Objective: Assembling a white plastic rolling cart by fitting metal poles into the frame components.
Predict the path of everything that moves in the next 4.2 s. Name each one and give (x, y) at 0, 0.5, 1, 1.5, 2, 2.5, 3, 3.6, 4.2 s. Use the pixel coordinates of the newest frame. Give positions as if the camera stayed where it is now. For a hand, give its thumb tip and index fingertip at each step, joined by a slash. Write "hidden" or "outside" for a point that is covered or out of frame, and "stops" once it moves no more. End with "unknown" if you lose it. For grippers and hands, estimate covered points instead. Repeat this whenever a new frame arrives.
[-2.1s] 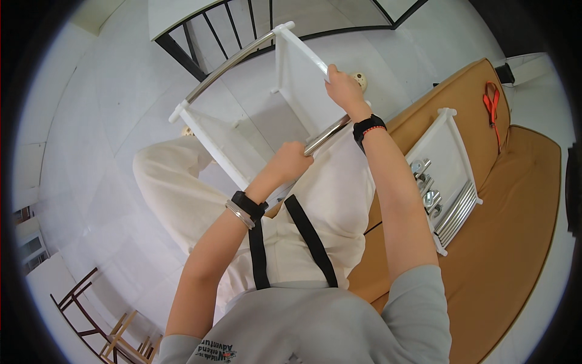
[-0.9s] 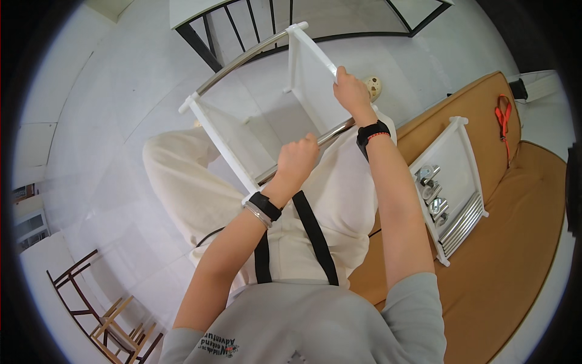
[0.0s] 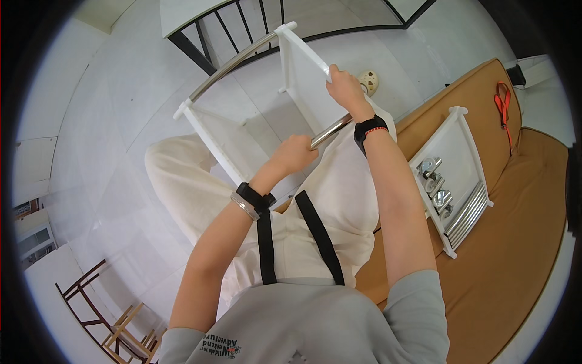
shiny metal pole: (304, 150) (304, 152) (301, 153) (298, 153) (299, 154) (298, 149) (291, 147) (288, 151) (287, 150)
left hand: (315, 150)/(306, 150) (319, 156)/(310, 151) (320, 142)/(314, 141) (320, 143)/(311, 145) (320, 146)/(313, 148) (318, 139)/(316, 134) (313, 140)/(309, 139) (317, 150)/(307, 152) (301, 145)/(302, 135)

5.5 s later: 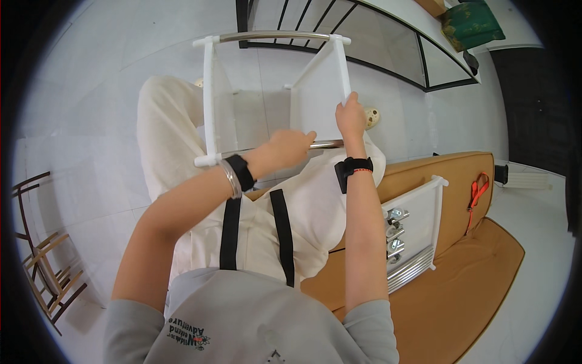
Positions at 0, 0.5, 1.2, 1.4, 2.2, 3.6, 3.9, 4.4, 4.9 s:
white plastic cart frame with two shelves: (275, 96) (279, 95) (275, 96) (275, 94) (275, 95) (263, 95) (294, 96) (266, 95) (261, 92)
shiny metal pole: (284, 149) (287, 147) (283, 150) (283, 149) (283, 149) (275, 107) (272, 102) (411, 201) (408, 256)
left hand: (300, 153)/(304, 143) (275, 158)/(267, 150) (275, 163)/(259, 152) (279, 162)/(264, 156) (296, 154)/(289, 148) (270, 127)/(267, 116) (285, 126)/(286, 114) (210, 99)/(202, 78) (199, 113)/(192, 85)
right hand: (342, 104)/(351, 101) (346, 104)/(354, 102) (341, 104)/(349, 101) (341, 104)/(350, 101) (343, 104)/(350, 102) (332, 105)/(343, 97) (282, 149)/(289, 134) (394, 228)/(403, 220) (395, 262)/(405, 260)

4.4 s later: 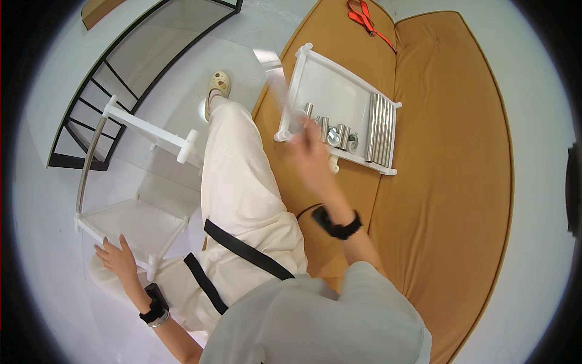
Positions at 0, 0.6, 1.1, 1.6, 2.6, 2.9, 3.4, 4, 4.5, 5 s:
white plastic cart frame with two shelves: (135, 187) (134, 187) (136, 186) (134, 186) (136, 186) (134, 187) (135, 188) (134, 183) (135, 184) (129, 176)
shiny metal pole: (286, 102) (367, 122) stops
left hand: (119, 237)/(103, 235) (128, 248)/(107, 241) (127, 246)/(106, 240) (128, 246)/(106, 241) (127, 246)/(105, 241) (126, 247)/(106, 242) (128, 251)/(107, 246) (85, 218)/(74, 212) (92, 197)/(89, 202) (83, 189)/(79, 200)
right hand: (295, 140)/(298, 123) (363, 140)/(369, 129) (364, 145)/(371, 131) (370, 149)/(375, 146) (361, 134)/(369, 131) (364, 142)/(369, 139) (369, 135)/(372, 136) (199, 134)/(195, 117) (198, 148)/(192, 126) (199, 136)/(193, 114)

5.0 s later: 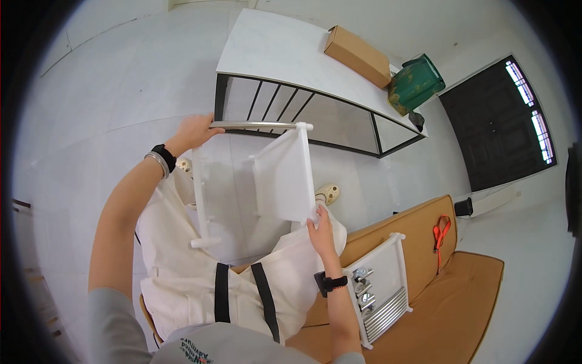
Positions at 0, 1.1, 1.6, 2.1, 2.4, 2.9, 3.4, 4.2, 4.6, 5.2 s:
white plastic cart frame with two shelves: (253, 177) (244, 180) (245, 186) (256, 193) (254, 195) (250, 201) (250, 199) (248, 205) (250, 206) (240, 206)
left hand: (223, 131)/(208, 126) (217, 163)/(205, 157) (230, 196)/(219, 190) (218, 221)/(214, 198) (217, 229)/(212, 208) (228, 244)/(220, 235) (245, 245)/(237, 237) (225, 246)/(220, 224) (230, 242)/(223, 221) (255, 231)/(255, 222)
right hand: (310, 220)/(321, 205) (304, 223)/(310, 211) (293, 192)/(284, 196) (298, 190)/(288, 193) (295, 194)/(288, 197) (297, 201)/(301, 207) (302, 196)/(306, 198) (289, 208)/(290, 210) (296, 208)/(297, 210) (299, 216)/(310, 213)

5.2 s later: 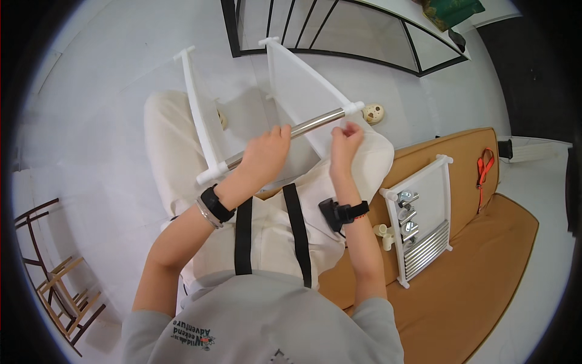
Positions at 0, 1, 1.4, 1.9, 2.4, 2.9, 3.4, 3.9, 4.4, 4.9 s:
white plastic cart frame with two shelves: (264, 118) (243, 103) (254, 95) (252, 94) (257, 92) (264, 89) (255, 91) (250, 96) (252, 100) (253, 100)
left hand: (283, 145)/(283, 135) (278, 82)/(281, 73) (303, 66)/(293, 61) (299, 58)/(290, 54) (302, 65)/(297, 59) (203, 96)/(198, 75) (208, 107)/(205, 87) (203, 124)/(201, 106) (207, 128)/(207, 113) (206, 124)/(207, 113)
right hand: (335, 127)/(348, 124) (309, 100)/(319, 99) (316, 91)/(324, 90) (320, 84)/(326, 81) (321, 91)/(329, 90) (334, 90)/(343, 89) (247, 105)/(239, 86) (218, 127)/(228, 120) (223, 128)/(232, 121) (226, 115)/(230, 115)

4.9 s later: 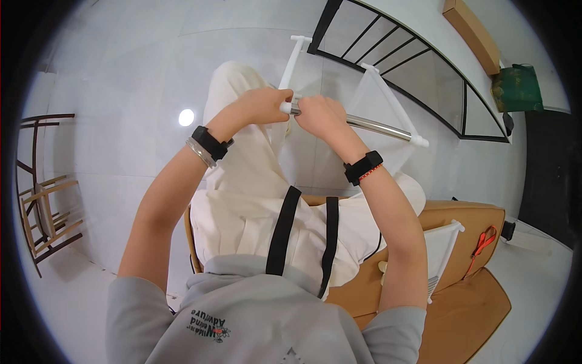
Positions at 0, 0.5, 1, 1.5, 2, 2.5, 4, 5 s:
white plastic cart frame with two shelves: (336, 114) (346, 133) (347, 132) (347, 136) (349, 136) (349, 137) (345, 137) (340, 147)
left hand: (284, 115)/(287, 104) (300, 139)/(302, 126) (306, 149)/(307, 138) (297, 149)/(297, 137) (298, 149)/(301, 136) (311, 149)/(319, 140) (306, 145)/(316, 140) (307, 138)/(311, 133)
right hand: (304, 115)/(307, 116) (318, 139)/(321, 138) (310, 159)/(320, 158) (310, 152)/(308, 150) (311, 150)/(311, 149) (317, 160)/(324, 162) (315, 156)/(325, 157) (317, 145)/(322, 145)

